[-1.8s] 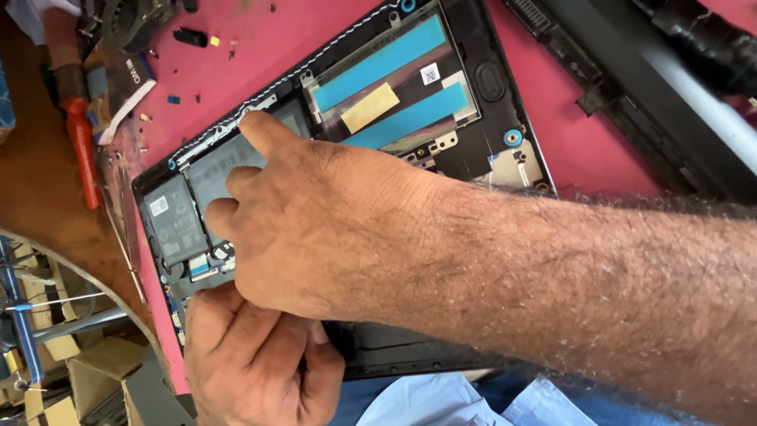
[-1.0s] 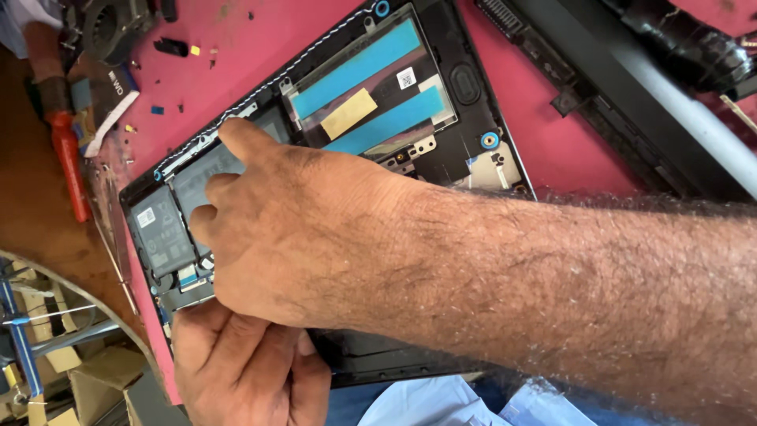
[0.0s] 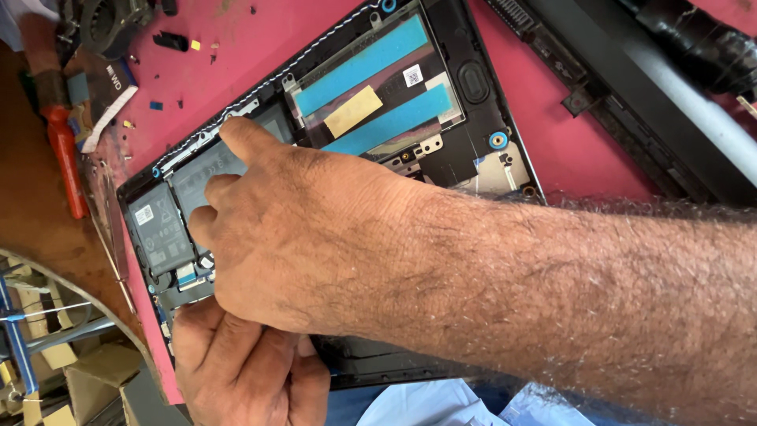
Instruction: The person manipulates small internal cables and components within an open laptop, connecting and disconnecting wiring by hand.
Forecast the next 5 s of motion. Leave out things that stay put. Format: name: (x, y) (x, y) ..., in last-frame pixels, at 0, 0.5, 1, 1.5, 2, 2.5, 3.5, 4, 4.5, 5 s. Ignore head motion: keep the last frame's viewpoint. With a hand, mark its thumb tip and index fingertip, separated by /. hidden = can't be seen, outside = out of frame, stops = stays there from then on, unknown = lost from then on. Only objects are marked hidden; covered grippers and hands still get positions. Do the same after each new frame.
thin black antenna cable with gold connector: hidden hidden hidden hidden hidden (274, 280) (289, 244) (292, 238) (283, 244) (276, 250)
left hand: (303, 338)/(296, 286) (302, 337)/(297, 291) (300, 342)/(292, 291) (299, 360)/(292, 306) (309, 374)/(292, 317) (324, 395)/(263, 310) (317, 381)/(264, 297) (304, 377)/(247, 296) (329, 387)/(262, 305) (332, 385)/(263, 305)
right hand: (304, 286)/(314, 268) (304, 285)/(317, 271) (293, 286)/(309, 273) (293, 277)/(311, 273) (292, 280)/(289, 273) (273, 292)/(280, 277) (288, 271)/(301, 247) (290, 259)/(303, 239) (285, 275)/(297, 247) (276, 276)/(289, 251)

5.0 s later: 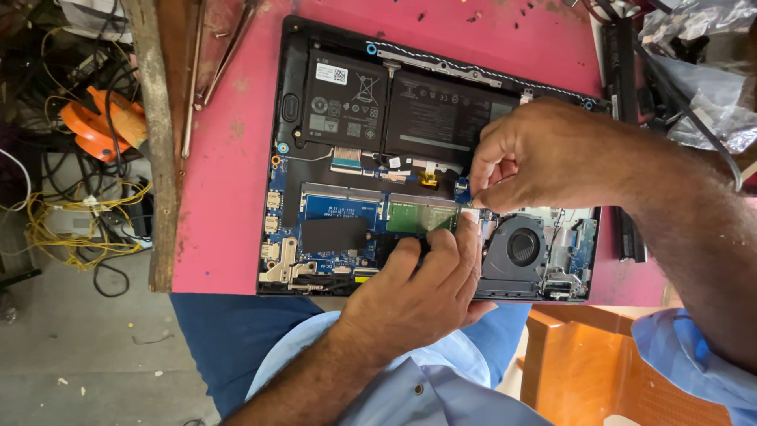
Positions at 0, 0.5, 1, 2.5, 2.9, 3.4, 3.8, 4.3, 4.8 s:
thin black antenna cable with gold connector: (490, 189) (491, 184) (491, 183) (485, 180) (484, 179) (482, 178) (479, 178) (482, 182) (482, 185)
left hand: (484, 296)/(468, 222) (488, 292)/(466, 221) (488, 292)/(465, 218) (482, 285)/(455, 211) (485, 279)/(451, 210) (478, 278)/(450, 211) (477, 278)/(449, 209) (474, 277)/(448, 210) (469, 269)/(445, 211)
right hand: (479, 207)/(479, 192) (481, 205)/(477, 189) (478, 205)/(478, 188) (474, 199)/(469, 182) (477, 200)/(469, 181) (475, 200)/(468, 180) (475, 198)/(466, 178) (478, 199)/(470, 183) (481, 201)/(474, 186)

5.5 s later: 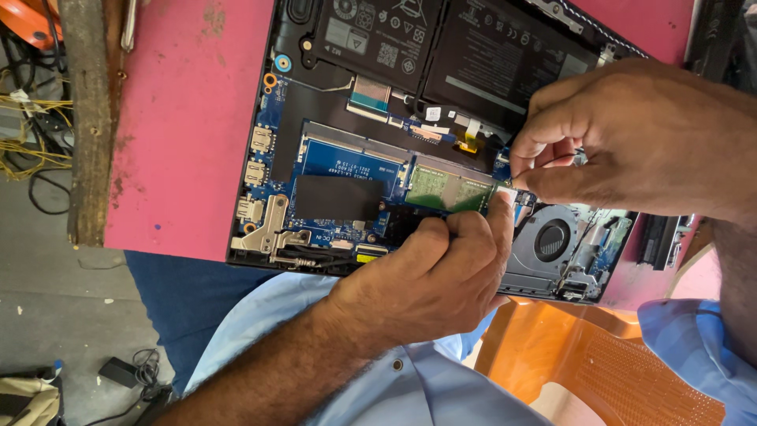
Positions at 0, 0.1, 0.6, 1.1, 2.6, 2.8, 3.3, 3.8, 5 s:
thin black antenna cable with gold connector: (530, 169) (530, 169) (526, 169) (527, 168) (541, 171) (549, 162) (550, 179) (546, 175) (541, 177)
left hand: (496, 262)/(482, 201) (495, 260)/(481, 201) (492, 256)/(478, 197) (494, 261)/(486, 192) (484, 250)/(491, 192) (484, 256)/(484, 195) (493, 259)/(486, 193) (490, 244)/(487, 189) (488, 241)/(484, 192)
right hand: (523, 190)/(518, 166) (523, 191)/(517, 165) (521, 191)/(514, 168) (521, 189)/(514, 167) (528, 181)/(535, 169) (543, 179)/(550, 172) (537, 188)/(542, 176) stops

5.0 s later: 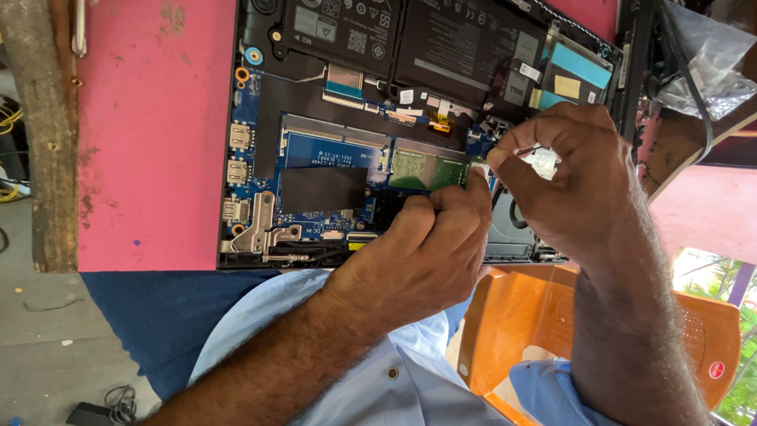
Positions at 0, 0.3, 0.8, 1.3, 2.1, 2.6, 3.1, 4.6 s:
right hand: (504, 162)/(503, 154) (499, 159)/(508, 154) (500, 161)/(507, 154) (505, 168)/(508, 155) (496, 162)/(514, 159) (499, 163)/(515, 164) stops

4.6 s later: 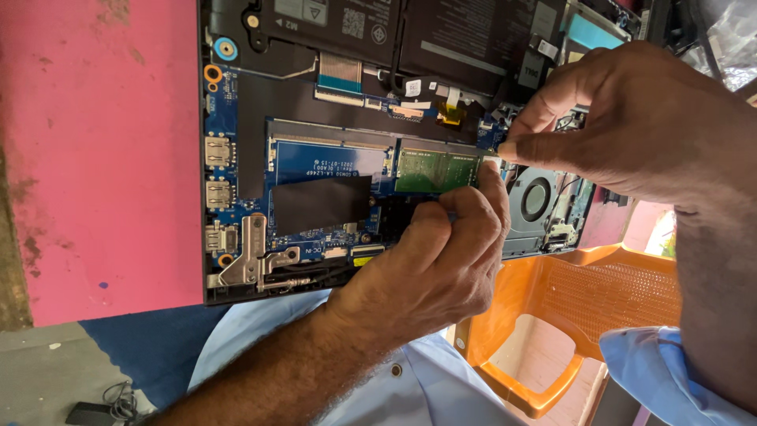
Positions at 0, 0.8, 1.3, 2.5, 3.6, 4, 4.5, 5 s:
left hand: (473, 217)/(467, 173) (473, 216)/(469, 166) (492, 256)/(473, 176) (490, 226)/(471, 163) (477, 225)/(464, 179) (485, 224)/(454, 179) (489, 221)/(462, 175) (503, 246)/(488, 170)
right hand: (516, 148)/(529, 147) (514, 148)/(528, 142) (512, 154)/(523, 147) (504, 141)/(523, 134) (514, 151)/(514, 135) (517, 148)/(507, 143) (543, 145)/(500, 126) (541, 116)/(518, 126)

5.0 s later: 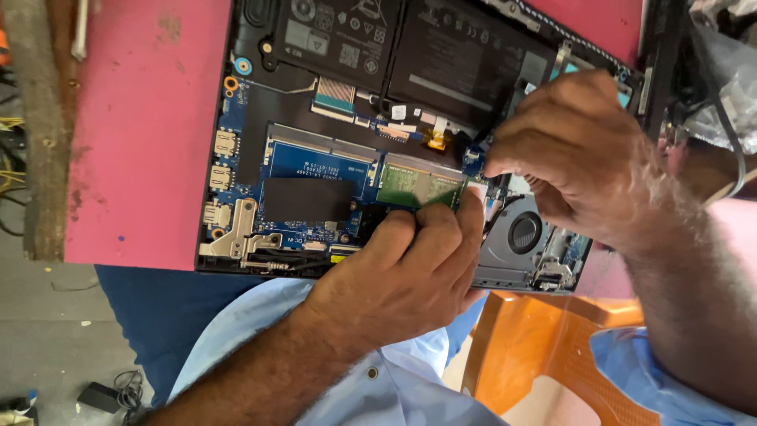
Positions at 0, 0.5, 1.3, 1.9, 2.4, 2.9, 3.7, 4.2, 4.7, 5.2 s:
thin black antenna cable with gold connector: (490, 176) (496, 176) (511, 176) (502, 175) (503, 171) (517, 164) (513, 163) (519, 164) (537, 171) (528, 173)
left hand: (475, 267)/(460, 195) (498, 293)/(481, 212) (510, 279)/(484, 201) (516, 281)/(483, 202) (514, 280)/(485, 201) (517, 279)/(482, 204) (516, 284)/(487, 207) (515, 281)/(488, 198) (510, 296)/(492, 216) (510, 291)/(492, 209)
right hand: (524, 156)/(498, 162) (531, 163)/(501, 166) (521, 181)/(513, 167) (522, 170)/(508, 166) (529, 194)/(510, 165) (542, 156)/(529, 149) (543, 165)/(526, 149) (546, 155)/(534, 156) (548, 167)/(550, 158) (539, 177)/(539, 172)

